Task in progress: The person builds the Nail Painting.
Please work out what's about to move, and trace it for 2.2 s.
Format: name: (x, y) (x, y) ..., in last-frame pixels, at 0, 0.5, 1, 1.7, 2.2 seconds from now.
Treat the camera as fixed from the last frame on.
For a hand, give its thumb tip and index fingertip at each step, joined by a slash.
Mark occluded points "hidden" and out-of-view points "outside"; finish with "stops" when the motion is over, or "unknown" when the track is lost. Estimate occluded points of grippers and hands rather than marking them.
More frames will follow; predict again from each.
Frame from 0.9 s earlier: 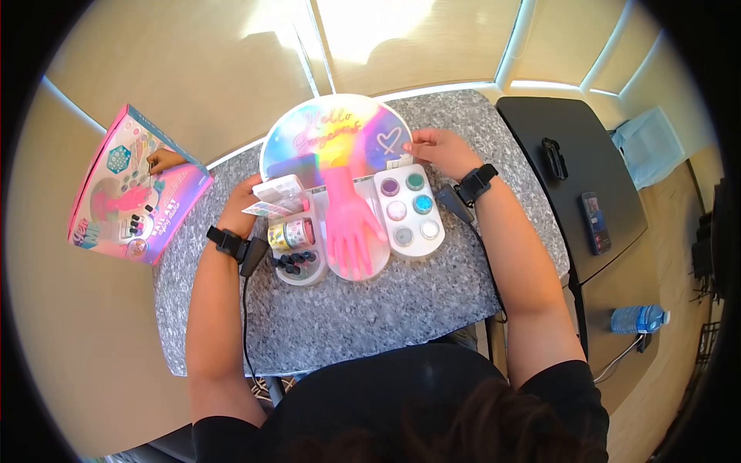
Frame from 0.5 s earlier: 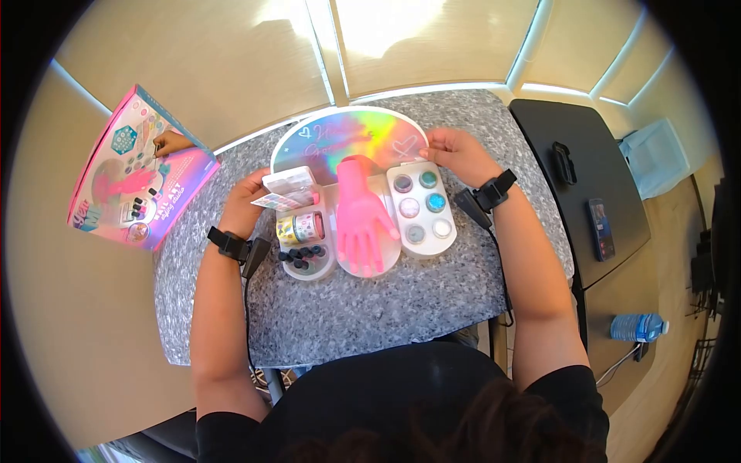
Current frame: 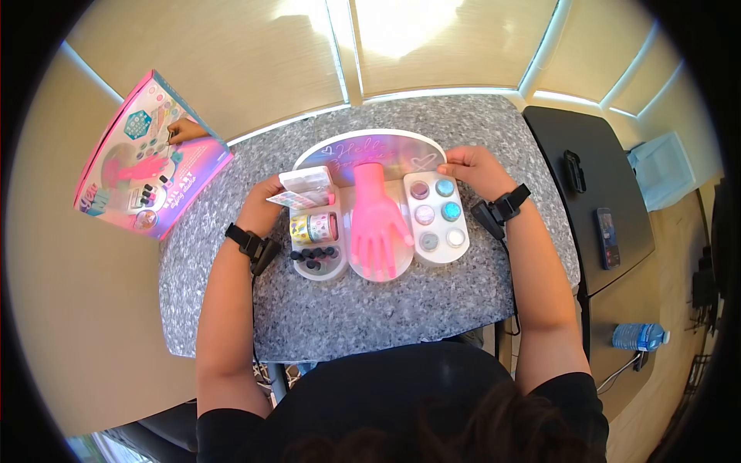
holographic semicircular backdrop panel: (369, 149) (370, 151) (361, 103) stops
white nail art station with pink practice hand: (377, 225) (377, 225) (371, 174) stops
left hand: (298, 192)/(307, 181) (250, 252)/(266, 236) (262, 205)/(280, 193) (217, 227)/(242, 224) (218, 226)/(244, 228)
right hand: (436, 166)/(432, 165) (487, 236)/(466, 222) (471, 171)/(448, 164) (505, 176)/(491, 189) (516, 174)/(499, 196)

